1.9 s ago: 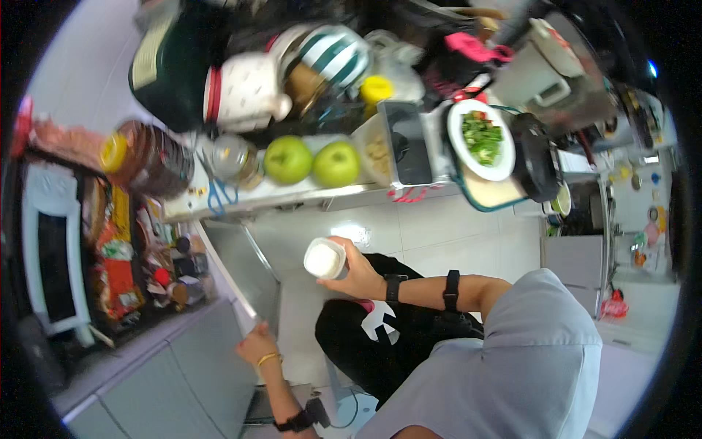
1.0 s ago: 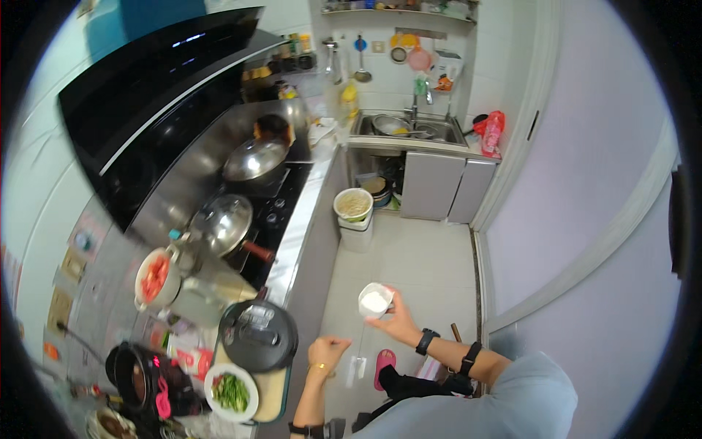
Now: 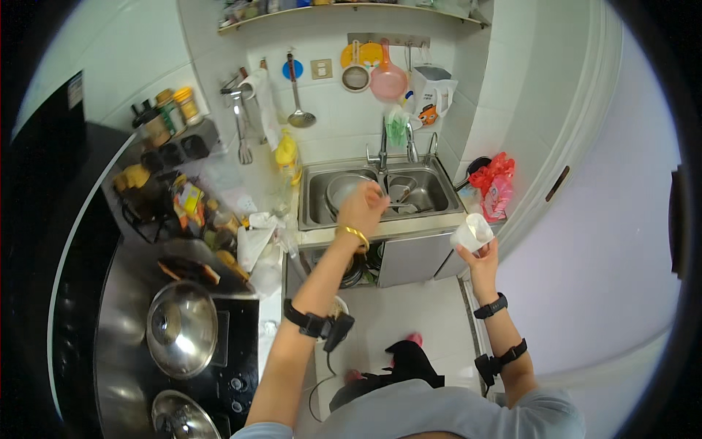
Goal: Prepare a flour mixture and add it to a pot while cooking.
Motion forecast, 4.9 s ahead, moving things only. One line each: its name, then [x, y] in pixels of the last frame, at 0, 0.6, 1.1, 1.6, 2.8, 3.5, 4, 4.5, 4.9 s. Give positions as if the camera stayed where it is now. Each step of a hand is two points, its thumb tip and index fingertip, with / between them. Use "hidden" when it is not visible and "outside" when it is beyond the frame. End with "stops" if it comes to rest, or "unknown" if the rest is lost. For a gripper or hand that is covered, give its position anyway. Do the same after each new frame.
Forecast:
white plastic cup: [473, 234] [430, 138] [435, 127] [416, 121] [370, 151] [382, 146] [390, 155] [394, 155] [383, 159]
pink plastic water scoop: [388, 81] [388, 81] [390, 77] [381, 142] [319, 246] [316, 240] stops
white-rimmed mesh sieve: [355, 77] [355, 77] [355, 77] [355, 77] [355, 77] [355, 77] [359, 79] [348, 107] [335, 143]
left hand: [388, 198]/[376, 191] [384, 65]/[375, 69] [389, 49]/[379, 53] [358, 107]/[358, 134] [353, 251]/[342, 255] [350, 66]/[341, 71] [359, 60]/[349, 63] [356, 51]/[354, 54] [341, 136]/[346, 141]
right hand: [460, 246]/[478, 229] [425, 145]/[437, 130] [431, 132]/[440, 122] [414, 127]/[417, 114] [373, 164]/[370, 144] [382, 154]/[386, 143] [389, 161]/[394, 151] [393, 165]/[395, 153] [385, 167]/[383, 157]

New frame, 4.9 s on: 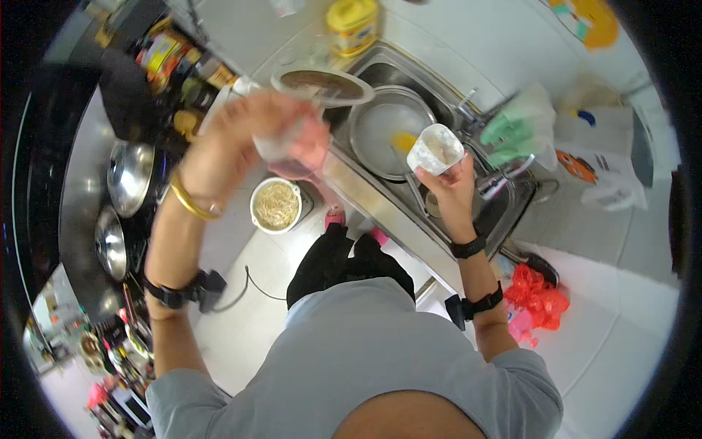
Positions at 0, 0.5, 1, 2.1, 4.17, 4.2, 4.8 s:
white plastic cup: [435, 151] [310, 137] [292, 139] [296, 135] [294, 98] stops
white-rimmed mesh sieve: [322, 86] [310, 152] [319, 141] [319, 140] [321, 134] [322, 134] [323, 145]
left hand: [284, 108]/[309, 116] [303, 201]/[306, 197] [308, 185]/[312, 181] [310, 185]/[313, 179] [325, 183]/[326, 175] [327, 183]/[328, 175] [350, 179]/[342, 175]
right hand: [420, 170]/[443, 147] [338, 148]/[325, 115] [328, 138]/[303, 124] [333, 138]/[306, 114] [315, 165]/[316, 173] [317, 165]/[317, 173] [340, 157]/[344, 163]

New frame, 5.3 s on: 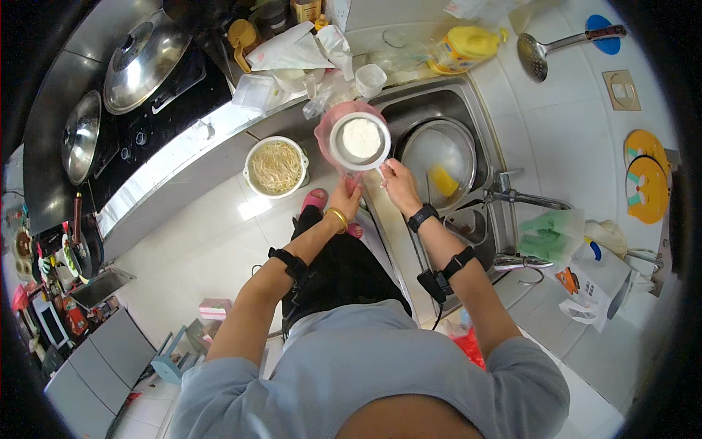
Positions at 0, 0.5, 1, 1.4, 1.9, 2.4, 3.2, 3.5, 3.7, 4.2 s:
pink plastic water scoop: [350, 135] [355, 135] [376, 138] [388, 141] [388, 144] [387, 143] [372, 141] [368, 143] stops
white-rimmed mesh sieve: [360, 142] [366, 139] [384, 143] [392, 149] [408, 147] [392, 152] [401, 140] [408, 134] [417, 125] [430, 106]
left hand: [360, 186]/[351, 182] [355, 186]/[347, 182] [364, 192]/[357, 185] [375, 191]/[365, 187] [375, 192]/[365, 189] [372, 191]/[363, 187] [362, 189]/[358, 183] [355, 190]/[349, 189] stops
right hand: [385, 162]/[384, 169] [386, 166]/[386, 171] [403, 172]/[401, 176] [410, 179]/[408, 185] [420, 179]/[417, 184] [410, 181]/[412, 189] [418, 176]/[416, 178] [425, 174]/[424, 173] [435, 171]/[433, 171] [449, 158]/[445, 158]

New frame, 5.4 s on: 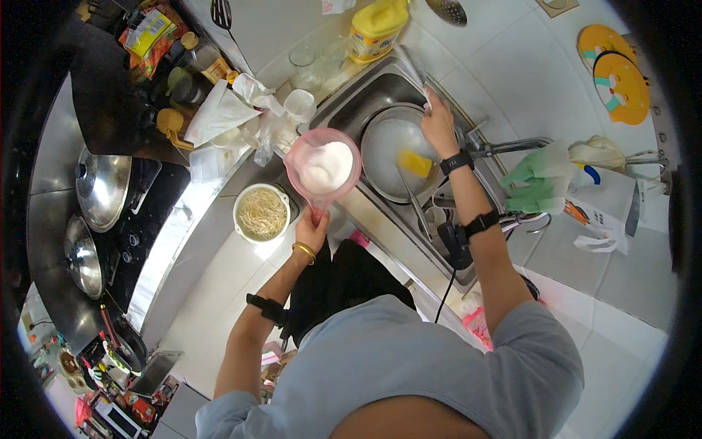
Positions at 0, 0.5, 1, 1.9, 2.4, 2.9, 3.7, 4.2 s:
pink plastic water scoop: [324, 165] [318, 168] [324, 164] [326, 167] [355, 174] [380, 175] [439, 226] [478, 244]
white-rimmed mesh sieve: [409, 69] [404, 89] [429, 89] [465, 198] [467, 222] [470, 200] stops
left hand: [327, 213]/[323, 212] [321, 216]/[317, 215] [324, 213]/[318, 216] [326, 216]/[321, 216] [340, 222]/[336, 222] [360, 223]/[352, 223] [402, 253]/[394, 249] [450, 265]/[444, 258]
right hand: [428, 108]/[428, 86] [419, 129]/[418, 106] [427, 131]/[427, 118] [449, 223]/[442, 227] [444, 239]/[446, 239] [450, 216]/[445, 218] [492, 234]/[488, 237] [514, 208]/[515, 208]

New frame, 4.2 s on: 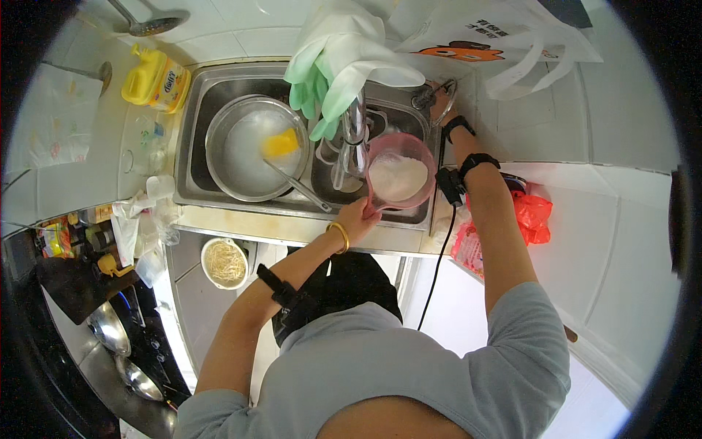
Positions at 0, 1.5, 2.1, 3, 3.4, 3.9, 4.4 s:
pink plastic water scoop: [399, 171] [408, 142] [401, 143] [387, 153] [396, 162] [396, 191] [303, 256]
left hand: [379, 216]/[369, 211] [395, 180]/[385, 177] [383, 182]/[374, 178] [368, 191]/[359, 188] [376, 195]/[365, 196] [366, 220]/[357, 211] [287, 298]/[283, 286]
right hand: [432, 98]/[436, 97] [456, 130]/[461, 118] [445, 118]/[446, 114] [451, 94]/[443, 94] [456, 96]/[444, 94] [466, 105]/[457, 105] [434, 163]/[430, 161]

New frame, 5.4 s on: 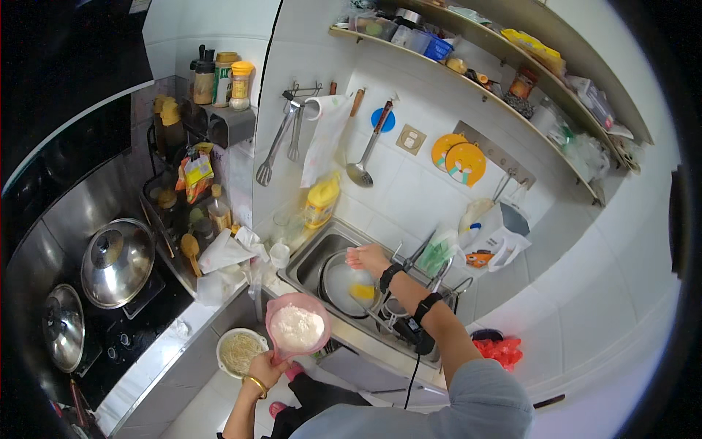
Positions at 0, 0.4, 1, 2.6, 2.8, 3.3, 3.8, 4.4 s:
pink plastic water scoop: [297, 324] [287, 304] [261, 310] [173, 387] outside hidden hidden hidden
left hand: [291, 362]/[279, 365] [284, 343]/[272, 351] [262, 350]/[252, 359] [212, 413]/[218, 421] outside unknown
right hand: [352, 247]/[353, 259] [320, 240]/[329, 248] [302, 213]/[303, 189] [176, 329]/[179, 337] [134, 389]/[139, 395] unknown

